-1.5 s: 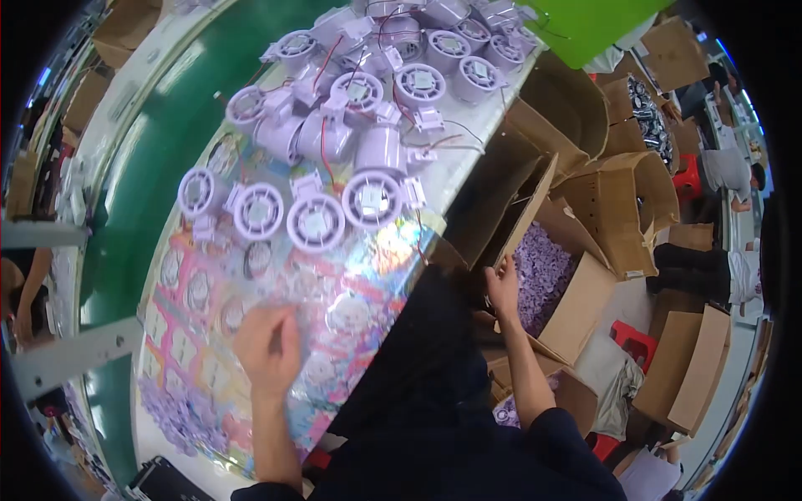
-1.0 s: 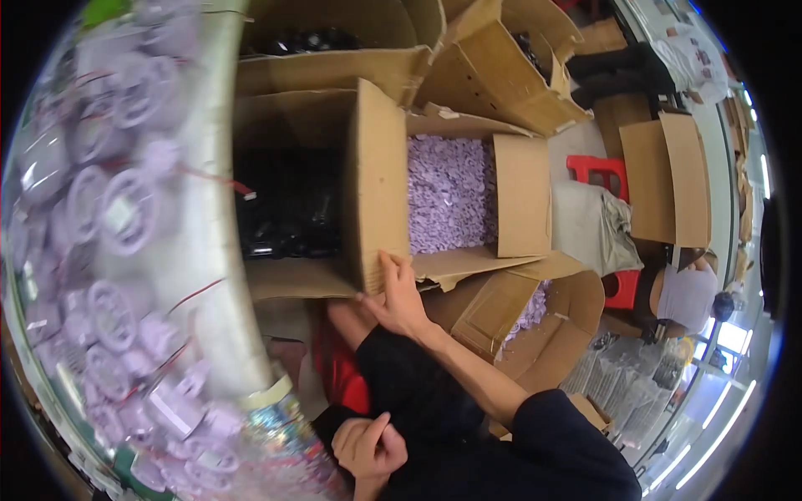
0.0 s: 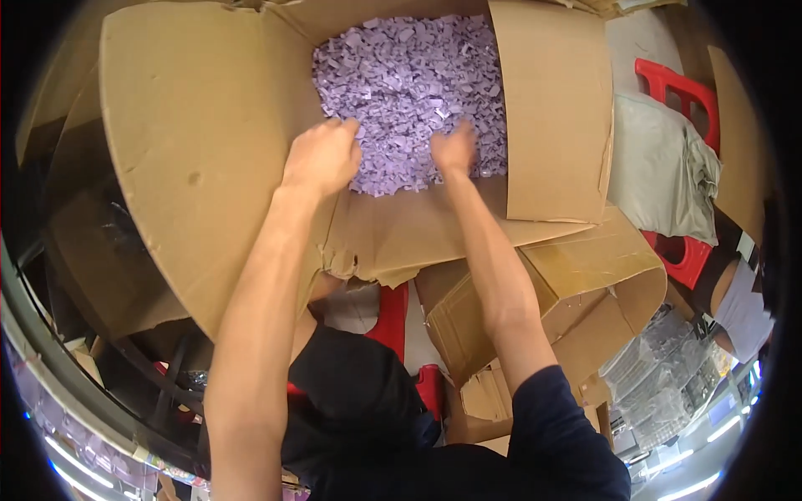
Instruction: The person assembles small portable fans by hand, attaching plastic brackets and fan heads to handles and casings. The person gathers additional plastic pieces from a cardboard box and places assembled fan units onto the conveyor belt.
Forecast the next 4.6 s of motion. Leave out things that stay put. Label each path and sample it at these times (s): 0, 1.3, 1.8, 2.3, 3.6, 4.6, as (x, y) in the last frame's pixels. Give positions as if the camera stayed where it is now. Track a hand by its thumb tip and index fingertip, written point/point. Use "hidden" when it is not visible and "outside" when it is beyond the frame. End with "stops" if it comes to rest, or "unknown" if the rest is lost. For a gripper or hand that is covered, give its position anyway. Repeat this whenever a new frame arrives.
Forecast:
cardboard box of purple plastic pieces: (401, 138) (406, 117) stops
handful of purple plastic brackets: hidden (395, 102) (398, 104) (387, 110) (493, 141) (646, 184)
left hand: (350, 145)/(347, 135) (401, 93)/(354, 64) (401, 92)/(370, 73) (397, 96)/(366, 90) (469, 177)/(442, 153) (552, 408)/(504, 269)
right hand: (443, 136)/(467, 122) (399, 94)/(430, 83) (411, 81)/(428, 88) (408, 84)/(408, 88) (504, 191)/(525, 153) (631, 447)/(734, 336)

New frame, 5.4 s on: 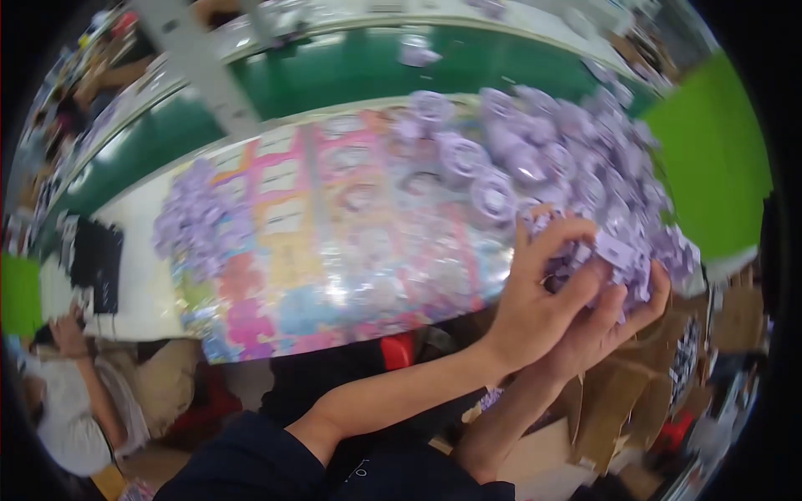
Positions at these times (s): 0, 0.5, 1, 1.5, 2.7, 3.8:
handful of purple plastic brackets: (595, 257) (212, 187) (205, 198) (206, 200) (209, 212) (209, 212)
left hand: (594, 274)/(589, 241) (190, 204)/(186, 188) (184, 207)/(181, 193) (188, 210)/(167, 183) (186, 143)/(178, 137) (195, 145)/(188, 148)
right hand: (623, 288)/(653, 267) (188, 200)/(208, 154) (193, 212)/(202, 170) (203, 215)/(197, 184) (289, 147)/(292, 148) (276, 169)/(278, 164)

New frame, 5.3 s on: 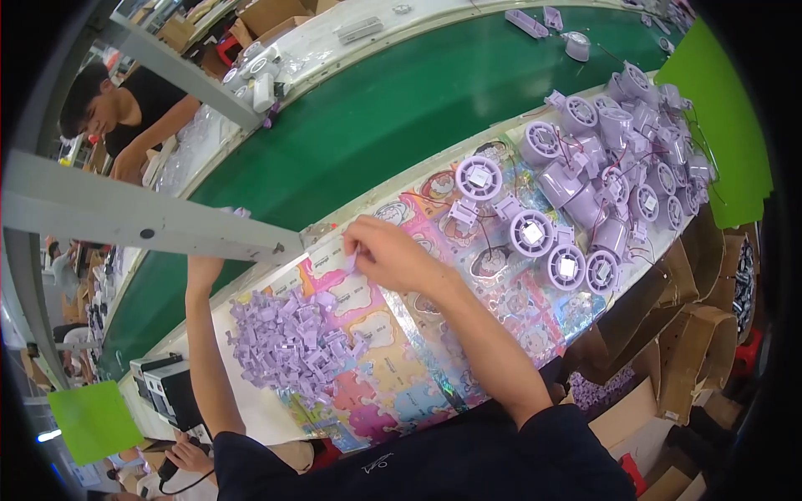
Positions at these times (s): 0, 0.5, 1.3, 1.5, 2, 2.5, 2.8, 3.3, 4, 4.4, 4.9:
round purple fan head with wires: (233, 214) (377, 401) (406, 396) (407, 393) (405, 395) (427, 393) (426, 392) (432, 382) (471, 341) (467, 342) (474, 338)
purple fan handle casing: (526, 24) (526, 24) (526, 24) (526, 24) (526, 24) (526, 24) (526, 24) (526, 24) (526, 24) (453, 44) (413, 156)
small purple plastic bracket: (352, 261) (370, 233) (442, 352) (440, 354) (441, 352) (456, 350) (452, 347) (455, 335) (486, 309) (477, 316) (483, 305)
left hand: (238, 245)/(222, 212) (386, 381)/(407, 375) (433, 366)/(401, 342) (438, 363)/(400, 341) (439, 371)/(401, 355) (442, 355)/(444, 345) (436, 349)/(438, 344) (440, 338)/(442, 336) (443, 79)/(445, 64) (427, 78)/(429, 62) (416, 158)/(402, 131)
right hand: (360, 260)/(351, 253) (386, 233)/(368, 229) (452, 356)/(444, 343) (452, 357)/(445, 343) (445, 364)/(438, 338) (456, 364)/(455, 336) (452, 364)/(450, 336) (455, 344)/(455, 323) (503, 306)/(504, 302) (495, 311)/(499, 309) (476, 336)/(502, 307)

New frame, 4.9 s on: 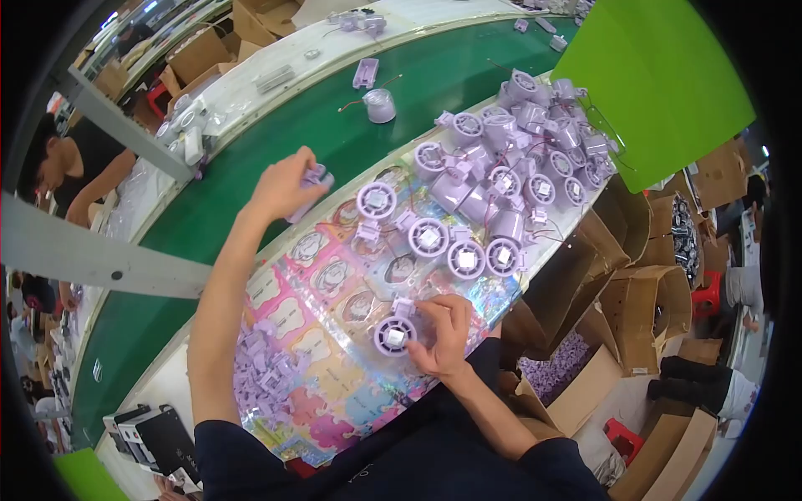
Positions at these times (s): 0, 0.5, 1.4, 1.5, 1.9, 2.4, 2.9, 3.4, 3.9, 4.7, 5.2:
round purple fan head with wires: (396, 336) (411, 334) (401, 319) (400, 319) (356, 276) (223, 175) (162, 253) stops
round purple fan head with wires: (380, 105) (380, 105) (380, 105) (380, 105) (380, 105) (380, 105) (294, 145) (290, 247) (232, 319) (343, 376) (343, 373)
purple fan handle casing: (308, 192) (341, 290) (352, 314) (349, 313) (307, 276) (237, 211) (164, 323) stops
small purple plastic bracket: (403, 308) (387, 322) (372, 313) (370, 310) (330, 267) (259, 239) (207, 217) stops
small purple plastic bracket: hidden hidden hidden hidden hidden hidden hidden hidden (326, 338) (369, 321) (397, 310)
left hand: (325, 190)/(311, 168) (339, 301)/(357, 260) (371, 332)/(380, 304) (370, 328)/(379, 300) (330, 278)/(336, 249) (232, 187)/(211, 186) (330, 158)/(325, 130) (330, 247)/(333, 221) (302, 282)/(271, 249) (353, 368)/(341, 337) (362, 367)/(333, 336)
right hand: (402, 336)/(419, 306) (413, 353)/(398, 320) (411, 335)/(383, 302) (410, 332)/(382, 300) (403, 301)/(408, 263) (396, 304)/(394, 289) (393, 306)/(393, 290) (310, 371)/(286, 350) (313, 348)/(311, 332) (420, 324)/(403, 288) (406, 320)/(395, 303)

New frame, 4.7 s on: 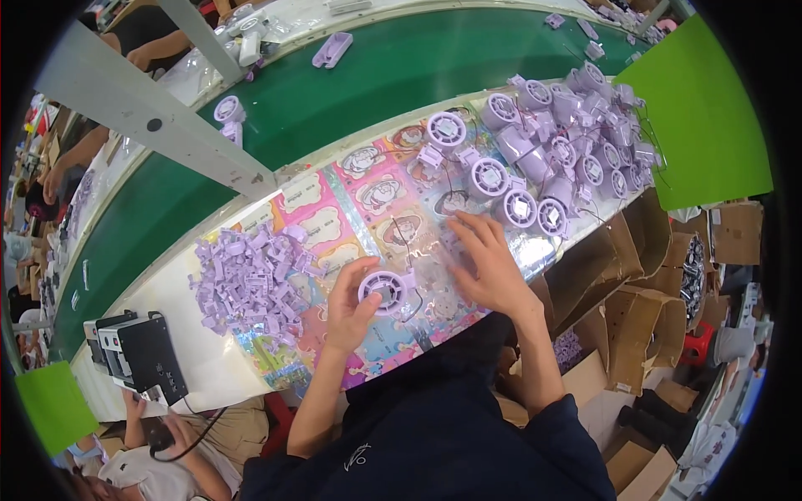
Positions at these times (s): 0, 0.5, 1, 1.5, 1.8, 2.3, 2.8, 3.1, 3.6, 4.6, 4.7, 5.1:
round purple fan head with wires: (382, 293) (383, 290) (390, 292) (438, 261) (453, 260) (452, 259) (455, 290) (455, 307) (442, 332) (470, 287) stops
purple fan handle casing: (332, 50) (332, 50) (332, 50) (332, 50) (295, 60) (345, 85) (375, 222) (375, 222) (375, 222) (395, 251) (400, 262) (406, 275)
small purple plastic bracket: (400, 254) (436, 249) (414, 266) (458, 229) (470, 230) (467, 229) (467, 262) (472, 281) (457, 298) (444, 281) (443, 281) (434, 283)
left hand: (380, 295)/(374, 261) (390, 296)/(367, 257) (390, 297)/(365, 256) (338, 106)/(320, 94) (290, 85)/(263, 67) (336, 115)/(309, 85) (424, 265)/(405, 245) (436, 270)/(433, 261) (421, 288)/(423, 290) (373, 256)/(400, 232) (388, 273)/(402, 241) (413, 294)/(414, 252)
right hand: (457, 263)/(451, 221) (445, 257)/(438, 237) (414, 267)/(411, 253) (455, 231)/(457, 218) (459, 243)/(460, 228) (455, 238)/(457, 226) (453, 254)/(454, 237) (451, 280)/(455, 254) (436, 303)/(435, 274) (445, 295)/(451, 254) (446, 297)/(450, 256) (457, 299)/(443, 259)

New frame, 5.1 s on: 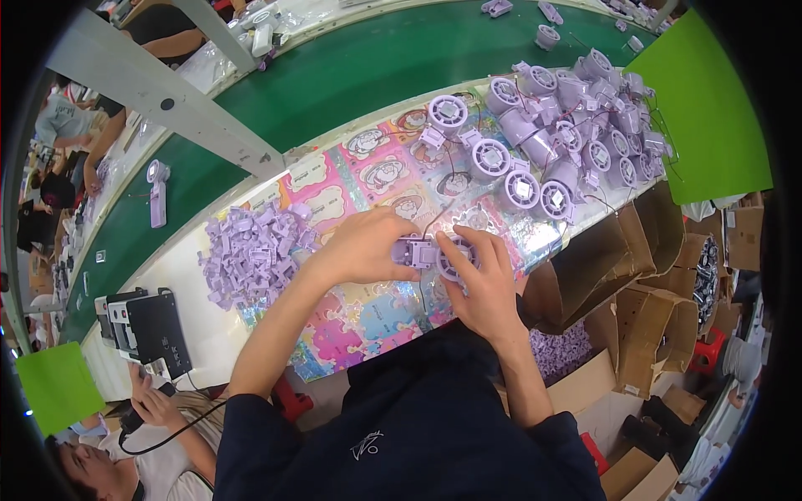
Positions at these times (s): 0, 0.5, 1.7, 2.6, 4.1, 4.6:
round purple fan head with wires: (456, 257) (451, 220) (228, 105) stops
purple fan handle casing: (403, 252) (400, 219) (222, 150) stops
small purple plastic bracket: (424, 253) (425, 220) (246, 90) stops
left hand: (413, 273)/(415, 232) (412, 223)/(415, 201) (439, 186)/(438, 183) (424, 172)/(421, 168) (421, 174)/(420, 164) (377, 59)/(373, 51)
right hand: (456, 279)/(441, 237) (458, 245)/(461, 204) (517, 343)/(526, 341) (367, 298)/(383, 294) (315, 239)/(310, 225) (297, 165)/(292, 153)

